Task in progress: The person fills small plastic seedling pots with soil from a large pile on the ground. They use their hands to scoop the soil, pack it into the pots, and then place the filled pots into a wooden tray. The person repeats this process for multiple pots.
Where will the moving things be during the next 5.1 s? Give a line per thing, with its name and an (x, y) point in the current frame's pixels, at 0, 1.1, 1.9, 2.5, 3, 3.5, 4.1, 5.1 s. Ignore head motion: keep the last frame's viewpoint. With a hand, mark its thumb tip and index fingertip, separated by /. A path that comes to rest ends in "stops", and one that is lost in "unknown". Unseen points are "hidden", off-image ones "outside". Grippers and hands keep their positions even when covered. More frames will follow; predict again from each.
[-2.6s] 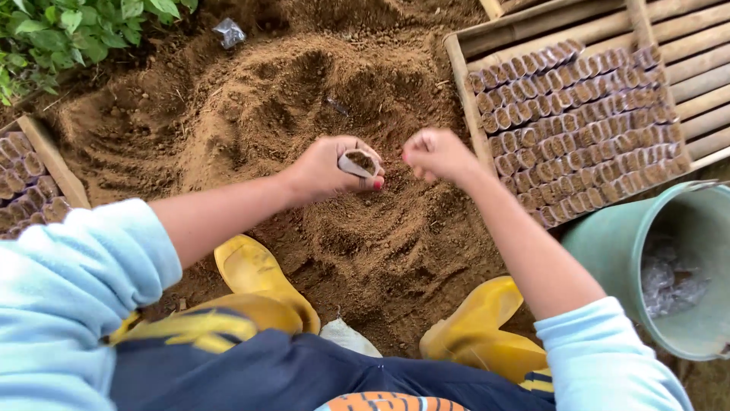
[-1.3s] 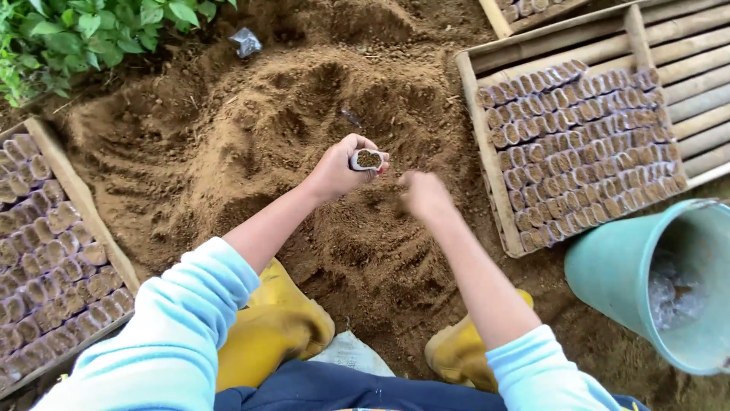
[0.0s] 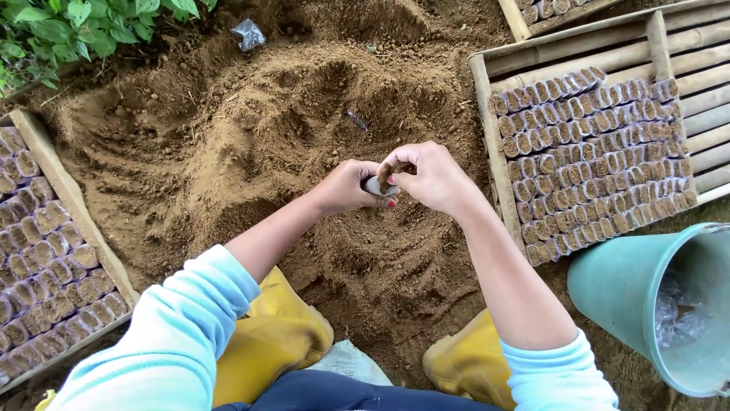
small grey-white tube scoop: (380, 185) (379, 187) (379, 183) (374, 180) (384, 186) (381, 187) (383, 188) (375, 161)
left hand: (395, 206)/(395, 188) (391, 209)/(388, 192) (390, 203)/(392, 180) (385, 194)/(385, 169) (392, 198)/(394, 186) (398, 200)/(392, 192) (396, 210)/(403, 186) (383, 180)/(382, 153)
right hand: (393, 186)/(383, 175) (399, 177)/(388, 179) (381, 182)/(396, 169) (384, 178)/(403, 159) (374, 186)/(390, 161) (376, 189)/(377, 162) (409, 304)/(407, 308) (366, 213)/(361, 212)

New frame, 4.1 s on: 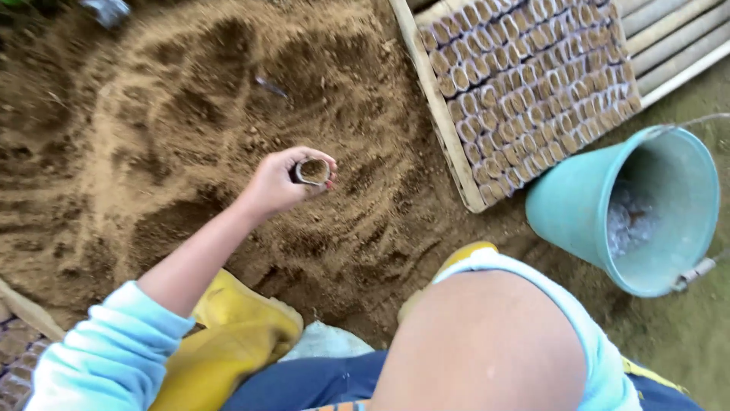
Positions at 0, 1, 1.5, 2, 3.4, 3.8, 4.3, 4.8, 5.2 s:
small grey-white tube scoop: (313, 171) (293, 144) (300, 162) (306, 159) (365, 189) (386, 187) (437, 209) (466, 211) (454, 198)
left hand: (332, 192)/(334, 164) (308, 164)/(299, 134) (310, 174)/(306, 136) (315, 184)/(309, 156) (374, 211)/(375, 173) (381, 204)/(394, 174) (444, 238)/(457, 207) (471, 239)/(481, 211) (434, 224)/(463, 173)
right hand: (344, 311)/(346, 312) (313, 195)/(308, 195) (302, 197)/(314, 189) (337, 157)/(327, 152) (370, 194)/(368, 152) (386, 215)/(385, 160) (433, 212)/(425, 183) (463, 209)/(444, 190) (461, 201)/(440, 173)

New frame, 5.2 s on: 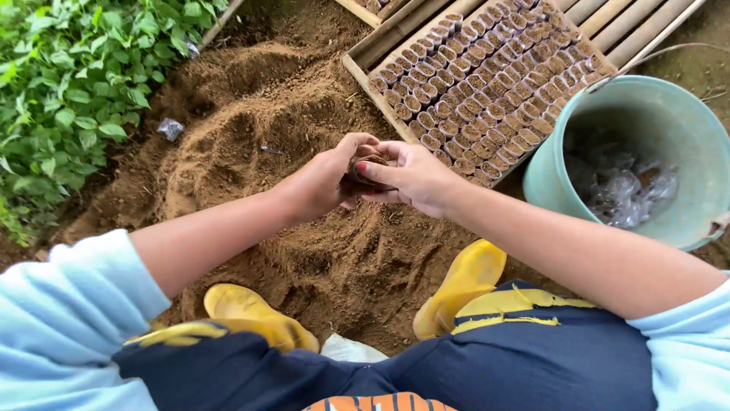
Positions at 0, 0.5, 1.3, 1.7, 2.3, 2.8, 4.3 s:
small grey-white tube scoop: (367, 170) (386, 183) (384, 187) (381, 185) (377, 173) (383, 165) (403, 167)
left hand: (358, 194)/(370, 150) (383, 198)/(397, 175) (387, 209)/(391, 183) (387, 210)/(390, 175) (379, 191)/(384, 149) (383, 190)/(377, 139) (389, 191)/(396, 157)
right hand: (356, 165)/(360, 157) (372, 172)/(376, 166) (375, 183)/(372, 166) (377, 183)/(374, 157) (379, 177)/(373, 159) (388, 172)/(385, 150) (412, 172)/(401, 159)

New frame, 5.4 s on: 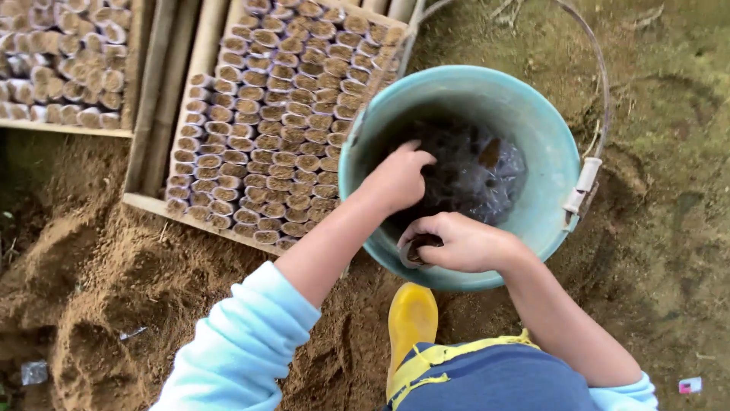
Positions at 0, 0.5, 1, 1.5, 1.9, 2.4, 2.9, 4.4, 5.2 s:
small grey-white tube scoop: (419, 248) (477, 231) (474, 236) (275, 302) (137, 344) (138, 354) (166, 352) (165, 378) (157, 386)
small clear plastic seedling bag: hidden hidden (428, 195) (219, 299) (179, 348) (167, 363) (159, 375) (164, 386) (161, 390)
left hand: (416, 172)/(434, 159) (422, 190)/(431, 190) (420, 198)/(419, 200) (212, 316)/(217, 305) (178, 355)/(183, 344) (165, 372)/(167, 354) (155, 395)/(160, 376) (164, 401)/(167, 383) (167, 400)/(176, 389)
right hand: (416, 254)/(400, 249) (475, 229)/(460, 225) (481, 237)/(455, 228) (275, 311)/(260, 304) (136, 348)/(127, 342) (154, 372)/(133, 355) (180, 364)/(172, 352) (178, 397)/(179, 377) (170, 404)/(173, 386)

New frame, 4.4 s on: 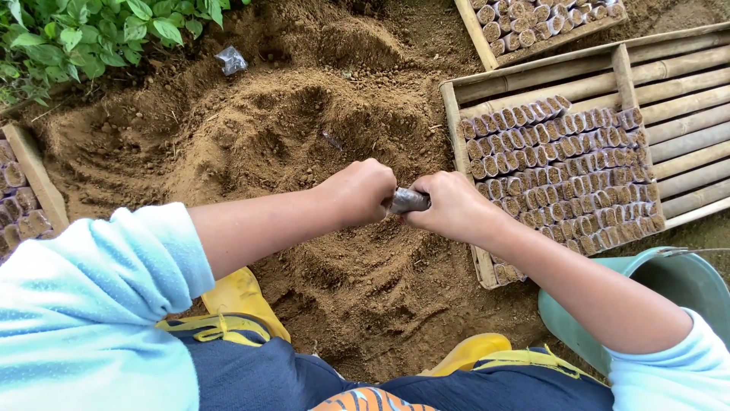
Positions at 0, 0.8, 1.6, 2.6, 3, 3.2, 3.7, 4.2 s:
small grey-white tube scoop: (412, 201) (408, 199) (428, 193) (418, 179) (431, 181) (425, 177) (443, 171) (454, 167)
small clear plastic seedling bag: (395, 202) (392, 203) (394, 197) (395, 190) (395, 186) (396, 186) (407, 187) (400, 184)
left hand: (373, 208)/(388, 202) (376, 210)/(387, 212) (379, 202)/(401, 193) (389, 188)/(403, 170) (399, 178)/(406, 161) (401, 176)/(406, 160) (413, 207)/(419, 164) (408, 212)/(416, 194)
right hand: (412, 223)/(409, 210) (406, 220)/(406, 211) (421, 198)/(414, 189) (412, 183)/(410, 172) (421, 194)/(421, 182) (417, 190)/(416, 176) (437, 177)/(433, 162) (446, 180)/(442, 166)

